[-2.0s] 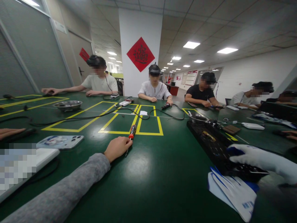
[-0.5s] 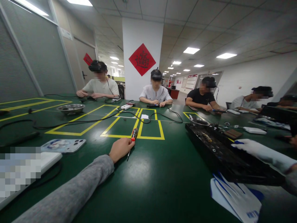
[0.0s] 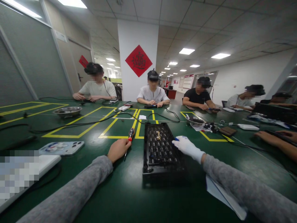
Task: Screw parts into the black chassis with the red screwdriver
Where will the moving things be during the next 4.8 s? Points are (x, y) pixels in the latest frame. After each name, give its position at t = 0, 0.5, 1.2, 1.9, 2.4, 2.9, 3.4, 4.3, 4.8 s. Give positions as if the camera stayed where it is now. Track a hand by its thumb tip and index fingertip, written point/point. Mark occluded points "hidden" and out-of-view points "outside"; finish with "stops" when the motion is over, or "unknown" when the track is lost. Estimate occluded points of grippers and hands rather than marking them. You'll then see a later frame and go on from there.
red-handled screwdriver: (130, 138) (139, 126) (177, 129) (174, 131) (173, 132) (176, 129) (173, 132) (173, 144) (171, 141)
black chassis: (161, 149) (156, 146) stops
left hand: (132, 142)/(128, 148) (139, 134)/(136, 141) (143, 141)/(138, 144) (152, 147)/(152, 143) (153, 146)/(151, 145) (151, 145)/(150, 147) (141, 141)/(143, 133) (139, 141)/(141, 133) (139, 139)/(141, 132)
right hand: (174, 141)/(175, 144) (165, 130)/(166, 133) (177, 125)/(172, 127) (176, 127)/(172, 128) (176, 127)/(171, 128) (183, 127)/(177, 128) (177, 130)/(176, 128) (176, 131)/(172, 134) (173, 125)/(174, 129)

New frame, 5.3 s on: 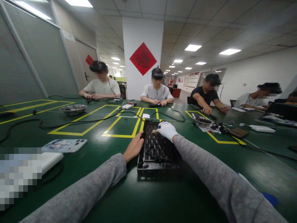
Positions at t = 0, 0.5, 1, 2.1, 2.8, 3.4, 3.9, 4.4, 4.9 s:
small brass part: (155, 131) (152, 158) (152, 162) stops
right hand: (155, 131)/(158, 131) (157, 160)/(158, 157) (158, 164)/(158, 161) (157, 163)/(157, 160) stops

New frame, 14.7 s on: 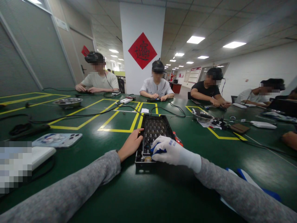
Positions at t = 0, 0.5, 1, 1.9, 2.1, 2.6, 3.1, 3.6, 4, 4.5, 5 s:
right hand: (154, 159)/(154, 158) (154, 159)/(154, 157) (154, 159)/(154, 157) (154, 159)/(154, 157) (154, 158)/(154, 156) (154, 159)/(154, 157) (154, 158)/(154, 157) (154, 159)/(154, 157) (154, 158)/(154, 157) (154, 158)/(154, 157) (157, 140)/(154, 143)

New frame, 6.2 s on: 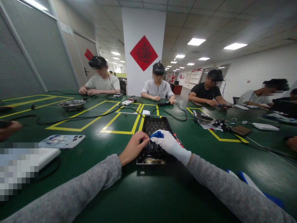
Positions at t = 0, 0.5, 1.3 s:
left hand: (149, 139)/(148, 143) (148, 140)/(147, 144) (136, 138)/(140, 149)
right hand: (153, 139)/(153, 139) (153, 138)/(153, 141) (147, 155)/(150, 156)

